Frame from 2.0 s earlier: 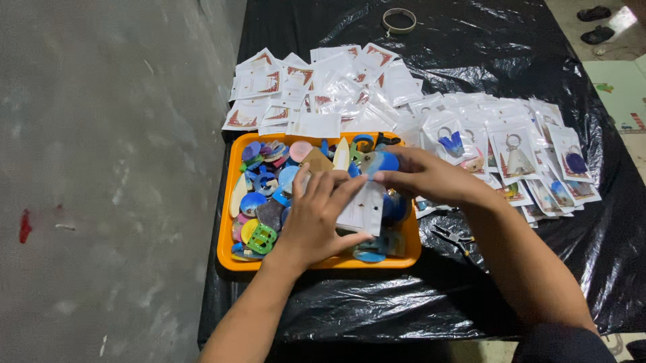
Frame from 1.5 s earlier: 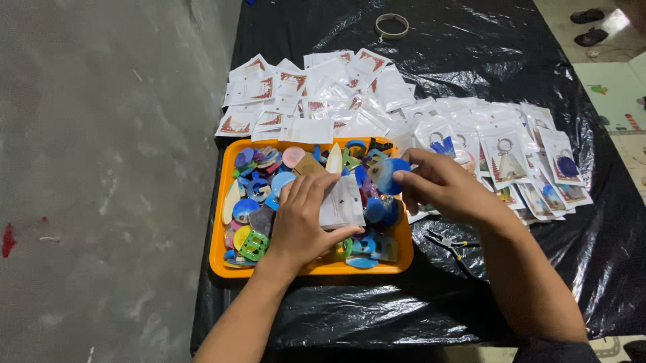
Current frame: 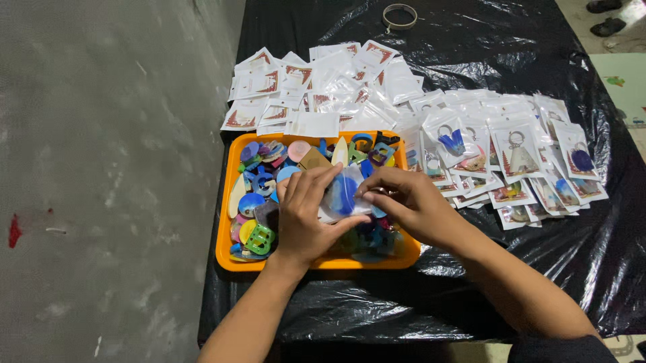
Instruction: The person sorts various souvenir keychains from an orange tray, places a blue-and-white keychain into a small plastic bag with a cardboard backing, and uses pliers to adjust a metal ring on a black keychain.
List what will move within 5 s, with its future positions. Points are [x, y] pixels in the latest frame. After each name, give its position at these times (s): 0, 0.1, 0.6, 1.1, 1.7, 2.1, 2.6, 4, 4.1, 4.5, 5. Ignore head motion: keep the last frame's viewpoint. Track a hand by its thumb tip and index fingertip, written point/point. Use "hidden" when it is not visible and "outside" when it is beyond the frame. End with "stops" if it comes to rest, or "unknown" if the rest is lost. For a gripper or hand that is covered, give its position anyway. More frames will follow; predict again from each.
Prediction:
blue-and-white heart keychain: [343, 195] [344, 195] [336, 213] [332, 218] [331, 219] [332, 220] [354, 231] [353, 234] [354, 236] [355, 238] [503, 113]
small white zip bag: [341, 197] [342, 196] [349, 203] [350, 204] [351, 204] [352, 204] [361, 214] [348, 216] [348, 218] [349, 222] [496, 87]
left hand: [368, 218]/[341, 165] [370, 219]/[341, 165] [373, 225]/[354, 174] [373, 228]/[354, 173] [375, 229]/[355, 172] [371, 226]/[355, 173] [356, 214]/[350, 169] [338, 190]/[344, 191] [338, 192]/[346, 190] [329, 191]/[343, 202] [298, 179]/[317, 182]
right hand: [366, 195]/[356, 192] [371, 193]/[362, 189] [362, 203]/[348, 202] [361, 207]/[344, 213] [359, 201]/[355, 205] [365, 202]/[352, 218] [386, 184]/[367, 197] [343, 183]/[344, 194] [351, 177]/[347, 197] [361, 177]/[352, 200] [505, 105]/[536, 62]

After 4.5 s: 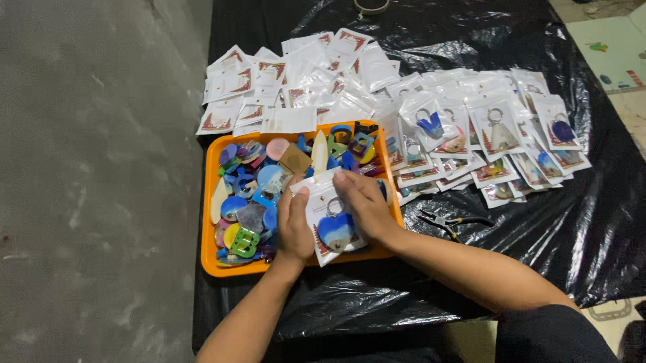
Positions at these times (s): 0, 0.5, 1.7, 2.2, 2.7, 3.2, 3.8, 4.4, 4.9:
blue-and-white heart keychain: [336, 231] [471, 91] [532, 109] [532, 109] [532, 109] hidden hidden hidden hidden
small white zip bag: [329, 216] [462, 64] [528, 100] [528, 100] [528, 100] hidden hidden hidden hidden
blue surfboard charm: hidden [333, 186] [333, 186] [333, 186] [328, 156] [321, 154] [319, 173] stops
left hand: [304, 187]/[320, 197] [271, 178]/[293, 178] [269, 174]/[293, 174] [280, 235]/[286, 207] [276, 233]/[259, 183] [261, 223]/[261, 178] [237, 201]/[226, 168] [198, 172]/[184, 156] [193, 173]/[184, 157]
right hand: [335, 170]/[328, 193] [472, 83]/[498, 35] [548, 92]/[556, 80] [355, 233]/[332, 229] [319, 216]/[320, 208] [325, 207]/[317, 205] [274, 240]/[243, 228] [247, 244]/[234, 234] [272, 276]/[260, 249]

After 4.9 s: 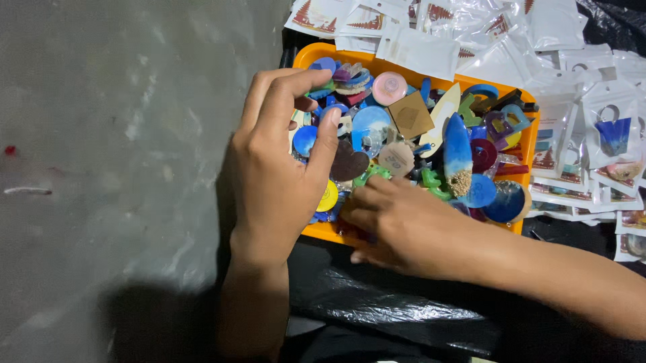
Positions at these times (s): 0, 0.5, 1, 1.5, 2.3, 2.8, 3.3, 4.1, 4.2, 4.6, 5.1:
left hand: [330, 108]/[327, 77] [332, 108]/[328, 77] [331, 108]/[329, 82] [330, 108]/[331, 82] [335, 112]/[329, 82] [338, 110]/[334, 82] [337, 114]/[334, 80] [366, 194]/[356, 172] [372, 188]/[356, 179] [406, 169]/[407, 149] [383, 148]/[390, 138]
right hand: [352, 260]/[342, 220] [374, 216]/[361, 203] [329, 196]/[335, 201] [331, 200]/[327, 203] [347, 200]/[344, 192] [353, 186]/[341, 178] [380, 154]/[383, 136] [487, 174]/[497, 125] [462, 197]/[484, 134] [459, 192]/[477, 134] [461, 195]/[478, 135]

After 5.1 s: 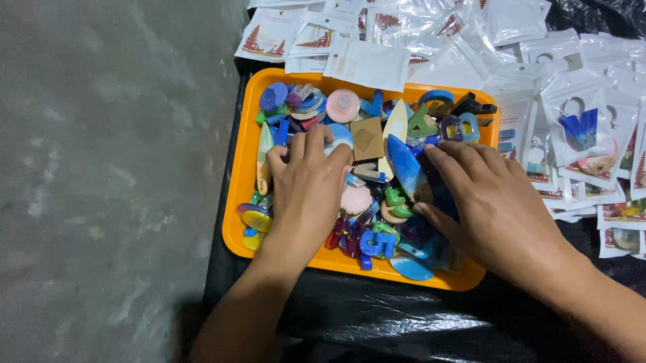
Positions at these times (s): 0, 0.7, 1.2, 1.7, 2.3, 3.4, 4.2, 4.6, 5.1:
metal key rings: hidden [334, 151] [406, 186] [406, 186] [406, 186] hidden [472, 151] [476, 138] [481, 125]
pale wooden surfboard charm: [395, 131] [395, 131] [395, 131] [360, 139] [375, 124] stops
square wooden tag: [366, 139] [366, 139] [365, 138] [325, 146] stops
left hand: [339, 166]/[346, 155] [316, 143]/[327, 142] [375, 195]/[398, 183] [359, 185]/[341, 188] [388, 229]/[410, 209] [395, 223]/[381, 227] stops
right hand: [418, 209]/[427, 146] [414, 208]/[427, 143] [361, 266]/[348, 232] [440, 180]/[418, 137] [450, 200]/[431, 178] [410, 186]/[411, 181] [479, 137]/[463, 159] [413, 199]/[421, 186] [418, 175]/[419, 173]

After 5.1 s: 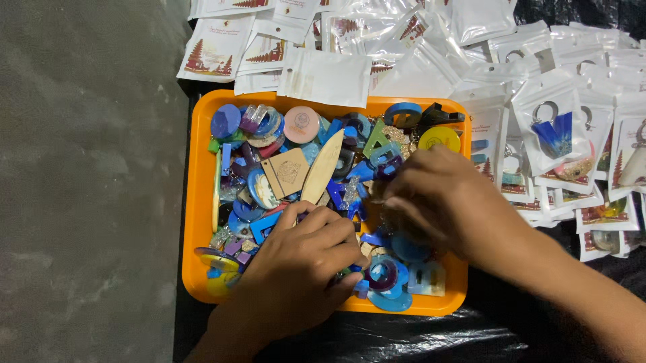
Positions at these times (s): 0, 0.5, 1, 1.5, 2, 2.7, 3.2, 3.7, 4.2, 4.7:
blue letter G keychain: [403, 114] [403, 114] [403, 114] [403, 114] [403, 114] [403, 114] [403, 114] [403, 114] [403, 114] [421, 156]
metal key rings: [448, 154] [453, 137] [453, 147] [453, 156] [453, 166] hidden hidden hidden [482, 275] [482, 275]
left hand: [365, 266]/[350, 269] [369, 266]/[351, 268] [368, 276]/[355, 267] [360, 261]/[376, 199] [368, 258]/[366, 239] [366, 267]/[366, 237] [365, 267]/[364, 236] [364, 267]/[364, 238] [371, 267]/[367, 240] [367, 247]/[370, 211]
right hand: [386, 205]/[388, 201] [499, 136]/[504, 156] [410, 159]/[431, 168] [380, 231]/[386, 229] [470, 148]/[457, 108] [400, 156]/[374, 122] [461, 101]/[449, 132] [474, 266]/[482, 258] [478, 198]/[460, 185] [420, 166]/[417, 140]

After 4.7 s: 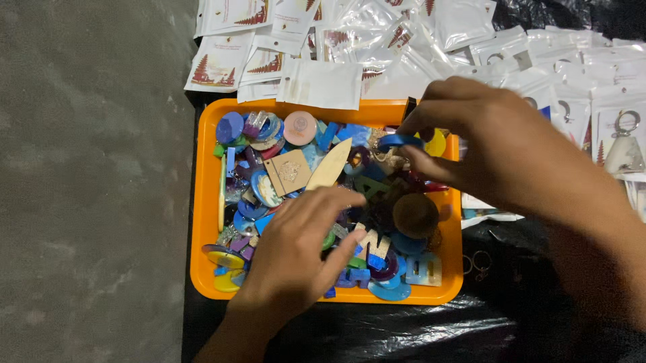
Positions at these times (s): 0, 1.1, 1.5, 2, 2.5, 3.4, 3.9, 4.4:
small white zip bag: hidden hidden hidden hidden [290, 34] [262, 171] [320, 249] [350, 266]
blue letter G keychain: [400, 141] [358, 197] [341, 213] [400, 131] [302, 6] [373, 112] [444, 216] [401, 207]
left hand: [361, 234]/[363, 202] [348, 233]/[339, 192] [330, 216]/[341, 198] [344, 228]/[357, 192] [326, 233]/[342, 207] [240, 210]/[276, 144] [276, 223]/[341, 162] [336, 228]/[401, 230]
right hand: [406, 157]/[402, 134] [368, 195]/[353, 181] [355, 225]/[316, 194] [418, 133]/[408, 128] [266, 19]/outside [340, 194]/[340, 194] [463, 207]/[404, 165] [410, 217]/[408, 184]

